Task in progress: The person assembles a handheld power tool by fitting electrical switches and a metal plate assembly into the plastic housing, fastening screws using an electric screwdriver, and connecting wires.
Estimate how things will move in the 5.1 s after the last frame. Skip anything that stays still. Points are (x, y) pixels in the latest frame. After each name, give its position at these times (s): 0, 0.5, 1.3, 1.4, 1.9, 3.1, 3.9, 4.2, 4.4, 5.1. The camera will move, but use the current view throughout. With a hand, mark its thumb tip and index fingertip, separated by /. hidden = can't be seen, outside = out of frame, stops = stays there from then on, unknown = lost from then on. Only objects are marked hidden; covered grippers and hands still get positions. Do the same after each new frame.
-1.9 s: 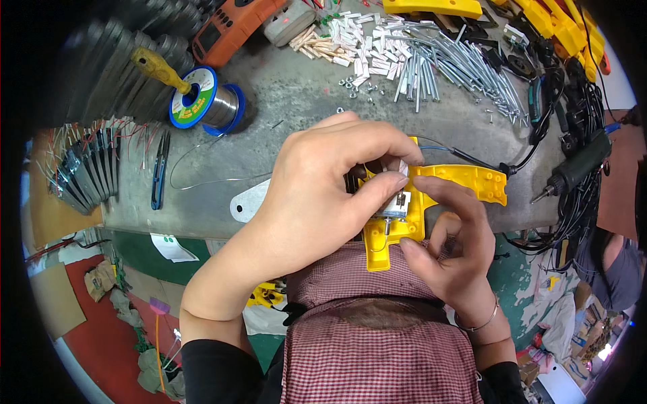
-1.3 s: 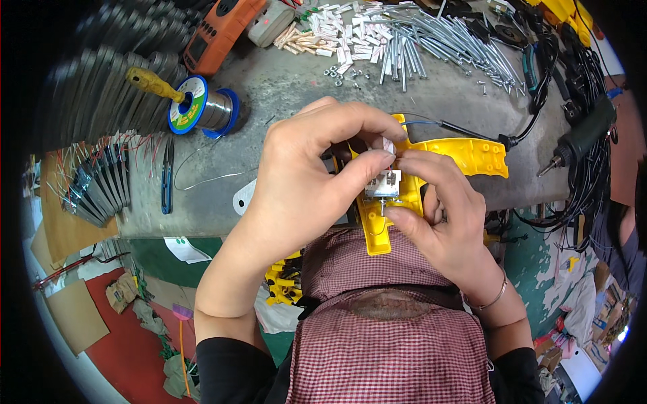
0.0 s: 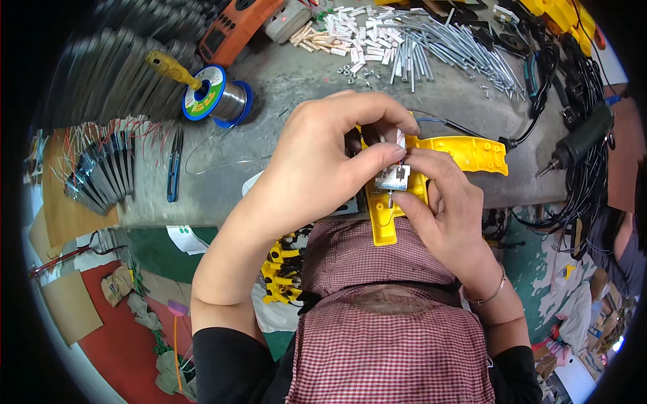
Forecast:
white and metal switch with wires: (393, 178) (391, 179) (387, 182) (387, 180) (390, 181) (387, 179) (381, 180) (380, 179) (385, 180) (395, 174)
perforated metal plate assembly: (252, 186) (252, 186) (252, 186) (252, 186) (252, 186) (252, 186) (252, 186) (252, 186) (252, 186) (310, 174)
left hand: (394, 153)/(399, 125) (394, 148)/(405, 132) (390, 168)/(399, 159) (387, 169)/(398, 162) (376, 134)/(380, 115) (371, 165)/(373, 150) (362, 176)/(365, 159) (363, 170)/(370, 155) (368, 179)/(368, 161) (376, 251)/(379, 235)
right hand: (396, 198)/(408, 160) (395, 199)/(407, 162) (395, 199)/(414, 168) (396, 198)/(415, 166) (396, 200)/(413, 169) (398, 199)/(411, 167) (394, 198)/(407, 168) (394, 197)/(406, 170) (396, 196)/(408, 169) (384, 197)/(418, 151)

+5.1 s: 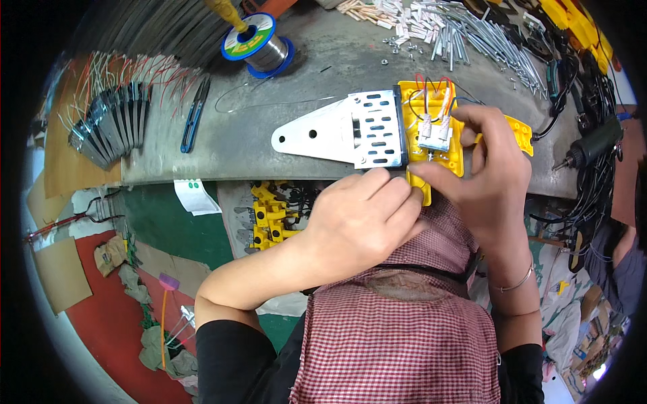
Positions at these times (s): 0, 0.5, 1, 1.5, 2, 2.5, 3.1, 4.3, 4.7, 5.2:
yellow plastic housing half: (455, 136) (457, 152) (453, 143) (462, 123) (469, 131) (452, 132) (450, 139) (456, 158) (454, 147) (453, 149)
white and metal switch with wires: (435, 137) (437, 131) (423, 125) (434, 125) (440, 132) (429, 130) (429, 130) (432, 159) (436, 149) (459, 151)
perforated metal plate assembly: (346, 131) (345, 125) (345, 125) (343, 128) (350, 130) (342, 139) (340, 141) (366, 151) (365, 146) hidden
thin solder wire strand: (248, 107) (248, 107) (248, 107) (248, 107) (248, 107) (248, 107) (309, 74) (268, 101) stops
left hand: (404, 220)/(411, 199) (411, 205)/(412, 196) (414, 202)/(413, 192) (408, 205)/(409, 196) (410, 213)/(410, 203) (401, 218)/(404, 204) (293, 95)/(293, 81) (384, 182)/(397, 86) (391, 179)/(391, 81) (430, 175)/(471, 116)
right hand: (420, 161)/(458, 119) (454, 140)/(446, 106) (427, 149)/(445, 110) (448, 145)/(449, 91) (455, 150)/(445, 101) (436, 50)/(438, 42) (425, 50)/(429, 47) (466, 181)/(469, 151) (470, 177)/(467, 138) (455, 185)/(460, 140)

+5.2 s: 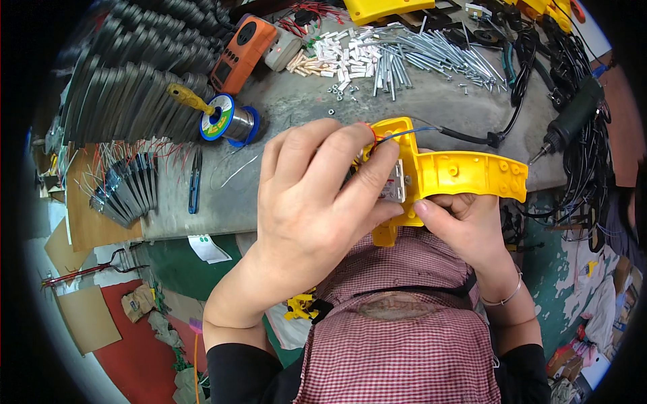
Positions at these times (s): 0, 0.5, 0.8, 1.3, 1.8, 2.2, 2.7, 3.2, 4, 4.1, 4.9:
yellow plastic housing half: (414, 174) (410, 177) (407, 178) (409, 168) (411, 156) (407, 128) (425, 167) (419, 169) (427, 165) (428, 163) (421, 159)
white and metal switch with wires: (394, 184) (395, 191) (388, 191) (387, 182) (384, 170) (379, 117) hidden hidden hidden hidden hidden
perforated metal plate assembly: hidden hidden hidden (270, 198) (312, 153) (335, 196) (364, 253) (364, 254) (374, 256) (373, 257) (364, 254)
dark green electric screwdriver: (573, 114) (573, 114) (573, 114) (573, 114) (573, 114) (573, 114) (582, 109) (596, 155) (549, 174) (552, 149) (474, 22)
left hand: (377, 210)/(392, 150) (380, 215)/(390, 171) (379, 213)/(385, 172) (373, 202)/(387, 165) (368, 214)/(378, 181) (357, 168)/(365, 126) (396, 194)/(392, 169) (393, 197)/(394, 180) (401, 199)/(401, 172) (401, 198)/(401, 174) (382, 176)/(399, 171)
right hand: (416, 210)/(418, 164) (412, 206)/(409, 172) (410, 209)/(409, 178) (396, 195)/(401, 169) (398, 174)/(401, 147) (433, 264)/(466, 118) (569, 119)/(591, 106) unknown

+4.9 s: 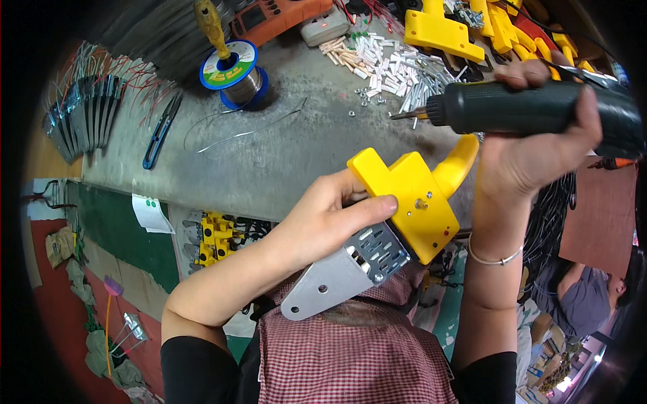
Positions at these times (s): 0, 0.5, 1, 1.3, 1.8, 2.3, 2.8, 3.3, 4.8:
yellow plastic housing half: (417, 190) (417, 186) (418, 185) (419, 184) (417, 185) (413, 186) (413, 187) (415, 186) (392, 201)
perforated metal plate assembly: (346, 268) (349, 261) (349, 262) (348, 262) (346, 267) (342, 271) (347, 266) (353, 270) (263, 174)
dark green electric screwdriver: (526, 108) (550, 223) (547, 226) (546, 230) (543, 224) (538, 232) (528, 258) (497, 289) (554, 186)
left hand: (397, 201)/(402, 197) (398, 198)/(399, 195) (399, 196)/(398, 193) (397, 196)/(397, 193) (405, 207)/(400, 192) (409, 224)/(401, 188) (400, 215)/(396, 194) (404, 217)/(400, 197) (339, 226)/(370, 181)
right hand: (590, 106)/(549, 59) (630, 254)/(618, 176) (624, 252)/(610, 180) (624, 257)/(612, 187) (614, 248)/(600, 175) (618, 262)/(607, 180) (615, 311)/(620, 220) (573, 362)/(606, 254) (432, 170)/(427, 126)

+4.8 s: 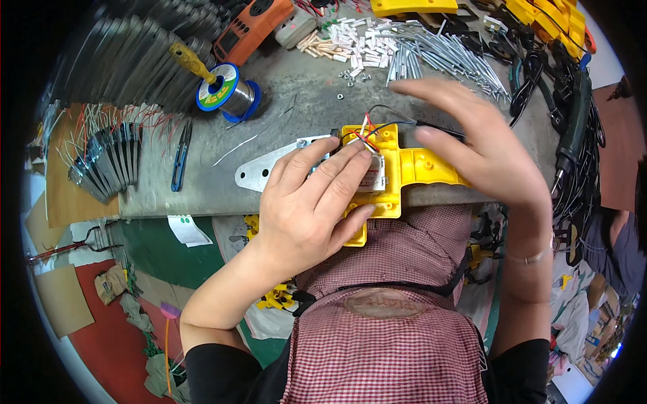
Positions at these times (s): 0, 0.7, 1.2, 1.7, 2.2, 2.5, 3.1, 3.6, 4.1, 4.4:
yellow plastic housing half: (398, 170) (400, 173) (401, 174) (398, 176) (391, 183) (394, 181) (404, 164) (397, 177) stops
perforated metal plate assembly: (268, 170) (266, 166) (260, 165) (268, 163) (261, 164) (260, 168) (275, 165) (277, 169) (281, 165) (279, 171)
black power cord: (450, 133) (450, 133) (450, 133) (450, 133) (450, 133) (450, 133) (483, 148) (490, 186) stops
left hand: (354, 206)/(367, 153) (350, 194)/(363, 159) (353, 190)/(350, 129) (372, 208)/(358, 143) (380, 189)/(361, 113) (370, 193)/(383, 109) (376, 180)/(408, 108) (367, 199)/(394, 162) (371, 186)/(383, 149) (373, 188)/(384, 145)
right hand: (429, 128)/(411, 87) (399, 128)/(398, 119) (421, 142)/(401, 141) (418, 138)/(383, 121) (389, 161)/(378, 145) (406, 152)/(391, 134) (498, 167)/(494, 135) (479, 203)/(490, 184) (497, 194)/(503, 177) (491, 192)/(500, 182)

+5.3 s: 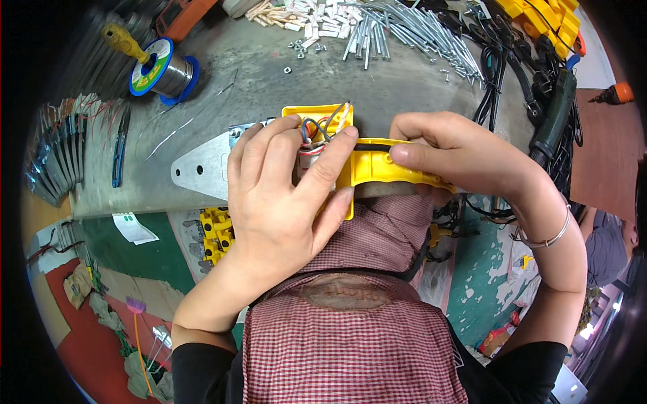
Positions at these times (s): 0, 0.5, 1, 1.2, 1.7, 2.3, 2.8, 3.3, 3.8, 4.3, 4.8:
yellow plastic housing half: (359, 167) (363, 171) (369, 175) (354, 169) (366, 162) (361, 162) (363, 163) (366, 164) (305, 224) (315, 229) (373, 169)
white and metal switch with wires: (310, 162) (320, 176) (328, 172) (317, 180) (325, 175) (320, 159) (321, 157) (322, 155) hidden hidden hidden
perforated metal plate assembly: (214, 164) (215, 165) (218, 161) (217, 169) (222, 164) (220, 163) (220, 162) (219, 161) (258, 168) (263, 161) hidden
yellow plastic housing cover: outside outside outside outside outside (533, 109) (585, 188) (484, 154) (336, 158) (341, 166) (378, 220)
black power cord: (382, 147) (458, 179) (458, 179) (458, 179) (458, 179) (458, 179) (458, 179) (458, 179) hidden hidden hidden
left hand: (333, 192)/(349, 138) (338, 217)/(350, 168) (345, 214)/(347, 168) (341, 215)/(340, 176) (346, 214)/(348, 170) (343, 202)/(345, 161) unknown
right hand: (396, 157)/(403, 167) (368, 149)/(369, 163) (345, 137)/(371, 135) (375, 68)/(388, 68) (464, 0)/outside (554, 111)/(554, 84) (510, 170)/(510, 99) (427, 159)/(442, 101) (391, 173)/(379, 128) (375, 148)/(407, 151) (399, 206)/(457, 157)

